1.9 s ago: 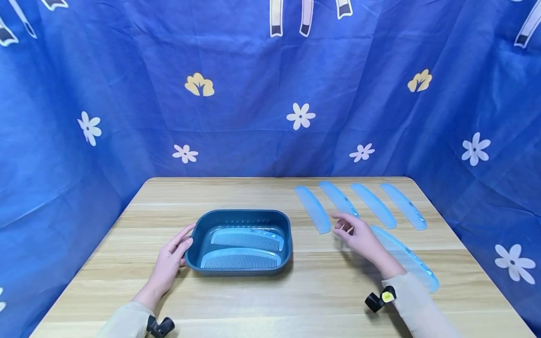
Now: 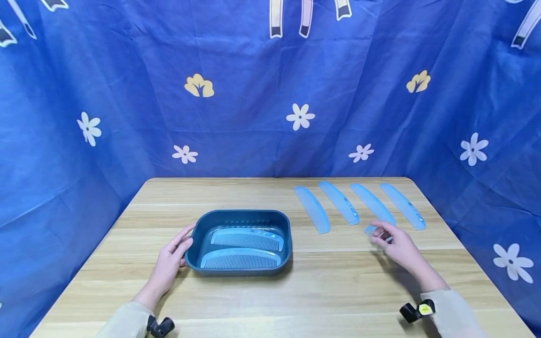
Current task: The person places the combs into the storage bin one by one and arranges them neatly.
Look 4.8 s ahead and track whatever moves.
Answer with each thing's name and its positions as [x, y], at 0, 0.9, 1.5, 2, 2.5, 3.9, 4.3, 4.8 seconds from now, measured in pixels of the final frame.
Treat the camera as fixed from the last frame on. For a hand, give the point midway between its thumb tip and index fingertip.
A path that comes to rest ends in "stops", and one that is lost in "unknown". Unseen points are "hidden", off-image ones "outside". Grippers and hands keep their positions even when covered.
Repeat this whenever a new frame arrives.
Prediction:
translucent blue comb: [371, 230] [371, 230] [371, 230] [401, 257] [401, 257] [402, 258] [400, 259] [397, 255]
right hand: [357, 233] [379, 235] [383, 244] [384, 248] [384, 248] [382, 243] [381, 242] [379, 240]

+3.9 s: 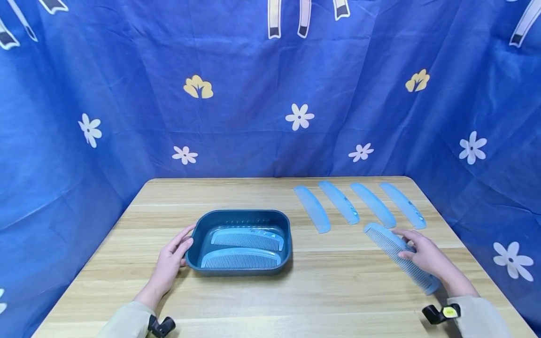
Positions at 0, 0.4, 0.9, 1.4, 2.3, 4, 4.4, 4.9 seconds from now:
translucent blue comb: [402, 257] [399, 258] [396, 254] [391, 251] [378, 245] [355, 237] [349, 235] [339, 234]
right hand: [382, 242] [381, 242] [379, 239] [375, 236] [363, 231] [339, 225] [334, 223] [323, 223]

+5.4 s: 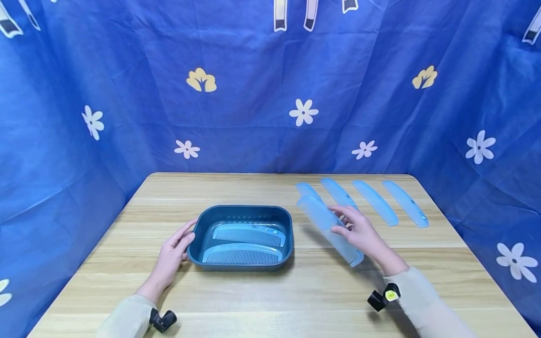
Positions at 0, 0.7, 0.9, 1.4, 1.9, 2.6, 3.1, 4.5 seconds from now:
translucent blue comb: [331, 230] [318, 228] [313, 228] [299, 229] [290, 226] [268, 222] [254, 221] [244, 245]
right hand: [315, 219] [301, 218] [297, 218] [284, 219] [274, 217] [252, 214] [239, 214] [223, 238]

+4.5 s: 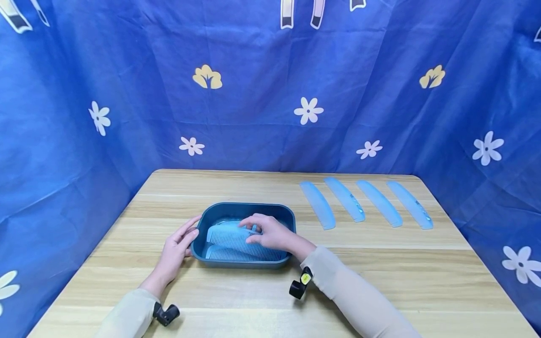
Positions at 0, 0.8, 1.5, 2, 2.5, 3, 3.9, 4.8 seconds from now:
right hand: [226, 235] [226, 243] [231, 235] [237, 222] [246, 215] [255, 208] [276, 200] [292, 195]

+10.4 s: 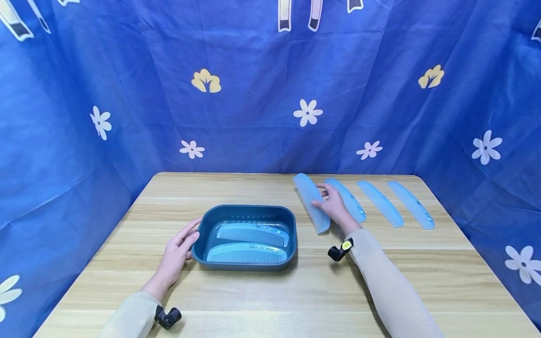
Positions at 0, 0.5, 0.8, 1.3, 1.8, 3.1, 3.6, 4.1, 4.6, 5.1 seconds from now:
translucent blue comb: [313, 203] [309, 200] [307, 198] [303, 197] [297, 196] [275, 201] [264, 207] [257, 213] [254, 221] [254, 229]
right hand: [300, 193] [297, 190] [295, 189] [291, 188] [284, 187] [260, 193] [248, 199] [241, 206] [239, 216] [237, 224]

